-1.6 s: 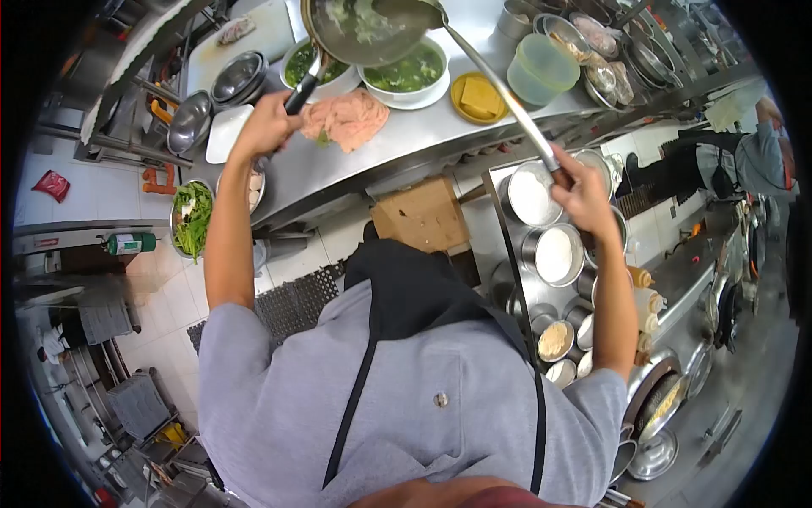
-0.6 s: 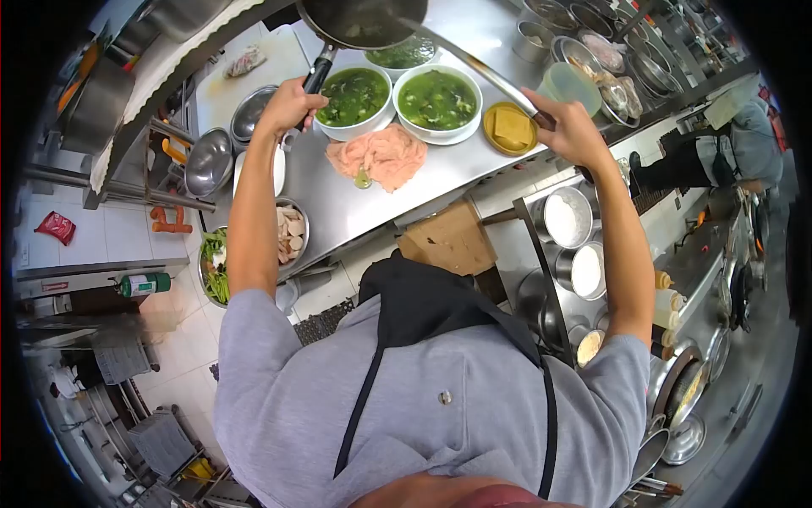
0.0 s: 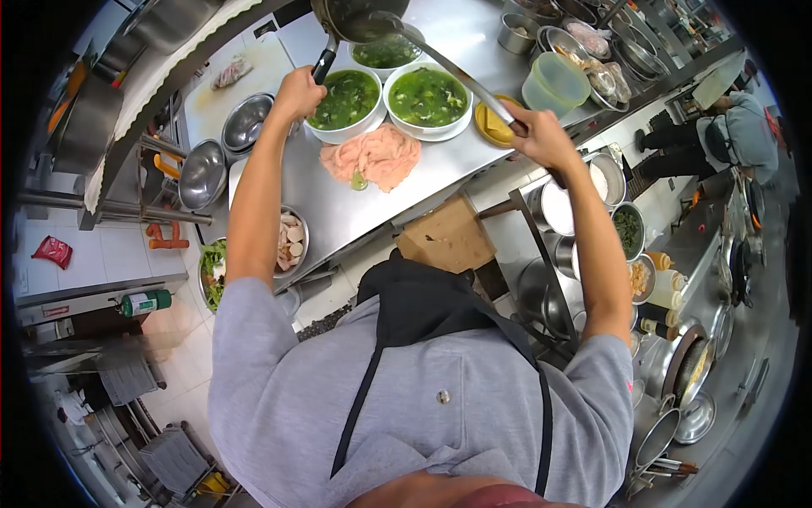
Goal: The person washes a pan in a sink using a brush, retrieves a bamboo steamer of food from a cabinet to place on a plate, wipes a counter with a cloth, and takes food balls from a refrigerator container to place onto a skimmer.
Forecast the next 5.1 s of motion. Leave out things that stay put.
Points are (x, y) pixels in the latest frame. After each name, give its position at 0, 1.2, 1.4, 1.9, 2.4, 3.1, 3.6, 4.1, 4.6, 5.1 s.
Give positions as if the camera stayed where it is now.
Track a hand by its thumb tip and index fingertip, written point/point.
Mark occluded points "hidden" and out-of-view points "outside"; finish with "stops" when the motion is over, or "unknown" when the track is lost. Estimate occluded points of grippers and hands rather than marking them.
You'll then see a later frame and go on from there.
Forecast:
dark frying pan with black handle: (362, 11) (181, 376) (161, 385) (157, 353) (177, 373) (173, 364) (174, 364) (170, 352) (162, 369) (178, 386)
long metal ladle with wooden handle: (450, 69) (221, 405) (205, 421) (311, 297) (391, 103) (384, 94) (388, 93) (395, 161) (399, 211) (349, 194)
left hand: (322, 90)/(318, 87) (258, 464)/(252, 460) (228, 459)/(224, 456) (217, 435)/(215, 432) (232, 434)/(231, 429) (224, 424)/(224, 419) (221, 419)/(223, 416) (210, 408)/(213, 408) (202, 418)/(203, 416) (216, 426)/(219, 427)
right hand: (520, 137)/(503, 105) (280, 445)/(267, 429) (249, 451)/(237, 439) (350, 385)/(348, 346) (404, 143)/(409, 143) (404, 110)/(399, 113) (412, 108)/(404, 110) (440, 231)/(436, 235) (409, 258)/(408, 250) (364, 258)/(365, 233)

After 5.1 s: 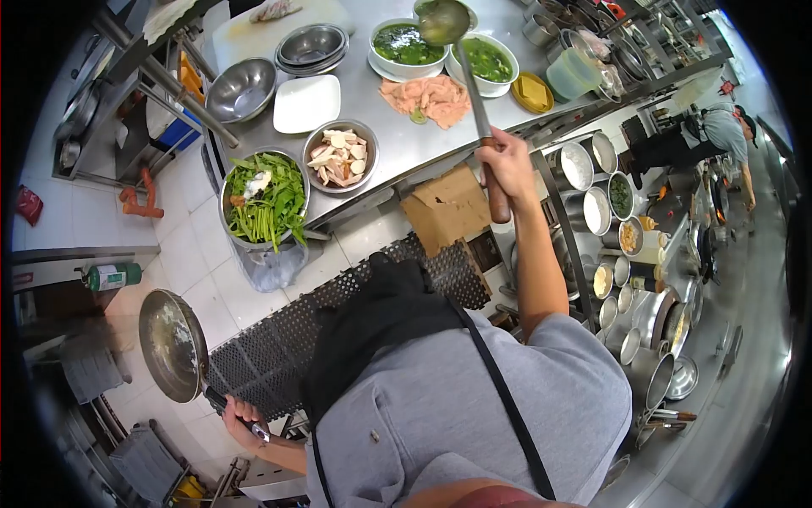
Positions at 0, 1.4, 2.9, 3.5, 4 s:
dark frying pan with black handle: (173, 345) (172, 317) (110, 412) outside outside
long metal ladle with wooden handle: (473, 97) (514, 110) (119, 387) (135, 497) outside
left hand: (225, 399)/(229, 399) (215, 378)/(222, 387) (140, 436)/(142, 438) (147, 505)/(149, 507) outside
right hand: (479, 152)/(474, 135) (512, 166)/(520, 153) (126, 386)/(125, 384) (130, 488)/(131, 489) outside

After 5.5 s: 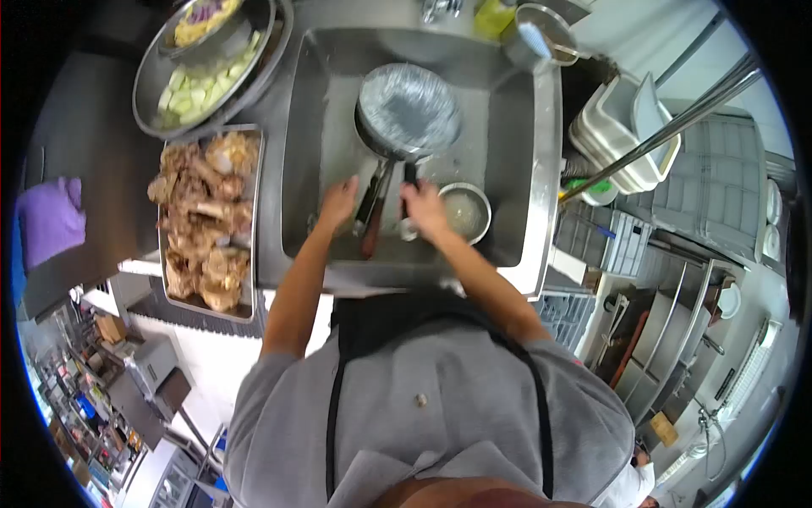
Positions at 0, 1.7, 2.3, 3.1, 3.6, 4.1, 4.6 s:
blue-grey nonstick frying pan: (409, 110) (408, 109) (397, 120) (412, 129) (411, 134) (418, 133) (446, 128)
bamboo wok brush: hidden hidden (405, 169) (450, 143) (467, 110) (477, 96) (464, 132)
left hand: (358, 183)/(353, 191) (410, 207)/(396, 211) (345, 205)/(345, 201) (325, 203)/(322, 198) (334, 204)/(333, 195) (374, 215)/(366, 209) (410, 223)/(401, 221)

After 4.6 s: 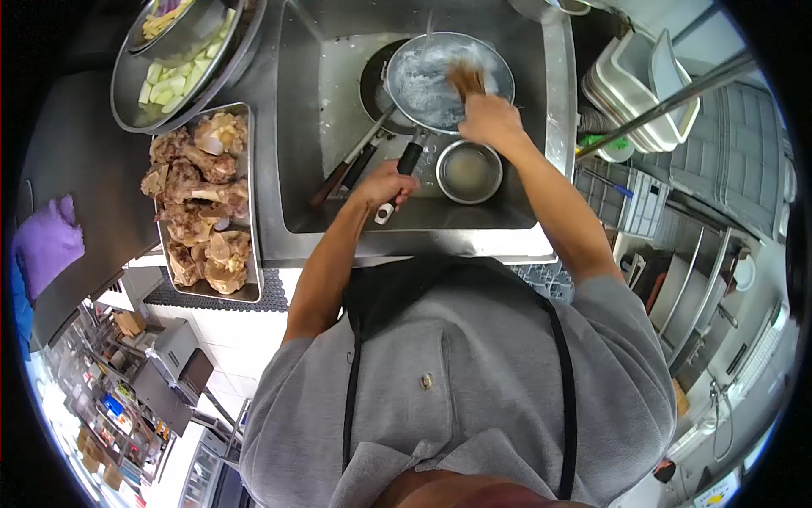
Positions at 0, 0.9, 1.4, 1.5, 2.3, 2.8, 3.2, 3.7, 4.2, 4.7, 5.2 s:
blue-grey nonstick frying pan: (449, 83) (435, 78) (424, 63) (439, 65) (427, 77) (418, 78) (411, 72) (437, 83) (444, 70) (445, 61) (452, 70)
bamboo wok brush: (469, 86) (472, 64) (489, 89) (458, 99) (428, 88) (466, 71) (433, 123) (459, 157) (565, 123) (527, 57) (460, 97)
left hand: (417, 185)/(407, 184) (393, 185)/(384, 182) (383, 174)/(382, 166) (388, 169)/(388, 158) (395, 183)/(392, 176) (383, 178)/(380, 170) (366, 171)/(363, 163) (331, 151)/(335, 136) (378, 180)/(370, 171) (393, 186)/(386, 177) (396, 191)/(389, 182)
right hand: (474, 124)/(474, 110) (494, 110)/(497, 98) (514, 134)/(498, 108) (490, 140)/(476, 116) (450, 144)/(446, 111) (493, 123)/(483, 96) (478, 137)/(460, 115) (508, 194)/(484, 161) (563, 194)/(576, 148) (578, 95)/(554, 56) (530, 108)/(496, 86)

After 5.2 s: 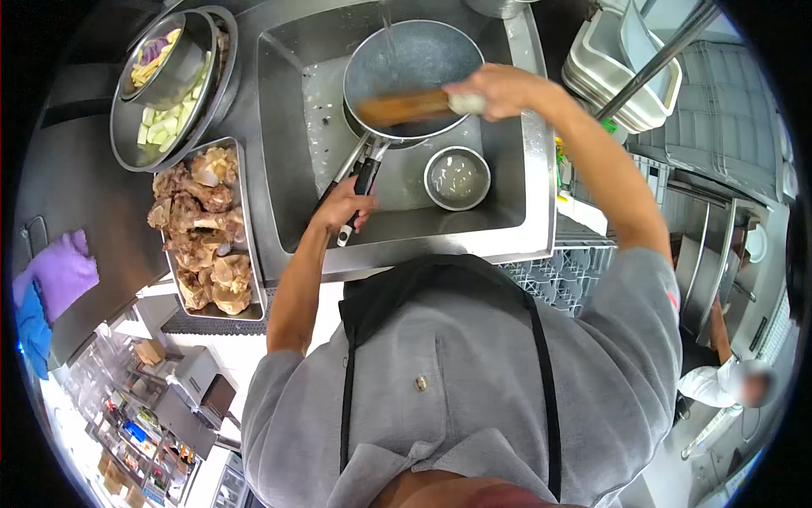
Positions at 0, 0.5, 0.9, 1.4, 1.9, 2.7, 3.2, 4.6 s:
blue-grey nonstick frying pan: (414, 80) (402, 109) (351, 105) (148, 271) (242, 397) (294, 388) (258, 384) (82, 327)
bamboo wok brush: (419, 105) (537, 99) (501, 241) (432, 221) (422, 221) (406, 221) hidden hidden
left hand: (377, 203)/(369, 196) (358, 230)/(360, 210) (263, 249)/(254, 235) (254, 397)/(247, 397) (311, 407)/(313, 408) (333, 381)/(337, 383) (284, 388)/(286, 387) (93, 344)/(94, 345)
right hand: (495, 104)/(457, 88) (592, 98)/(556, 73) (559, 248)/(544, 225) (496, 222)/(499, 188) (382, 23)/(375, 30) (345, 49)/(368, 59) (208, 375)/(205, 367) (129, 348)/(131, 346)

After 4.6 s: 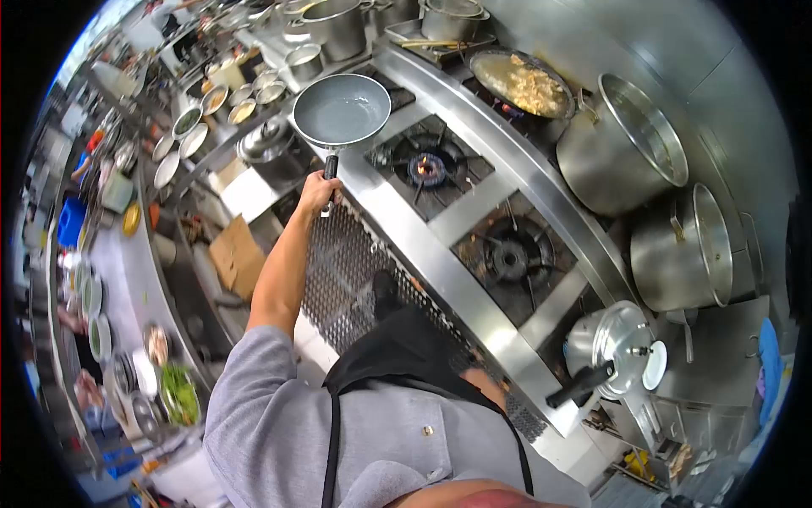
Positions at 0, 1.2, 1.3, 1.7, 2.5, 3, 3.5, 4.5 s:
blue-grey nonstick frying pan: (341, 110) (351, 80) stops
wire mesh skimmer: hidden (495, 19) (524, 34) (538, 65) (527, 64) (515, 45) outside hidden
left hand: (341, 181)/(336, 183) (264, 144)/(264, 154) (260, 154)/(260, 163) (271, 186)/(266, 194) (268, 208)/(265, 215) (270, 210)/(266, 216) (268, 186)/(265, 190) (446, 391)/(473, 394)
right hand: (459, 377)/(465, 378) (484, 43)/(484, 43) (516, 68)/(515, 70) (524, 104)/(525, 109) (523, 107)/(525, 108) (521, 95)/(525, 92) (441, 3)/(438, 5) (417, 454)/(436, 457)

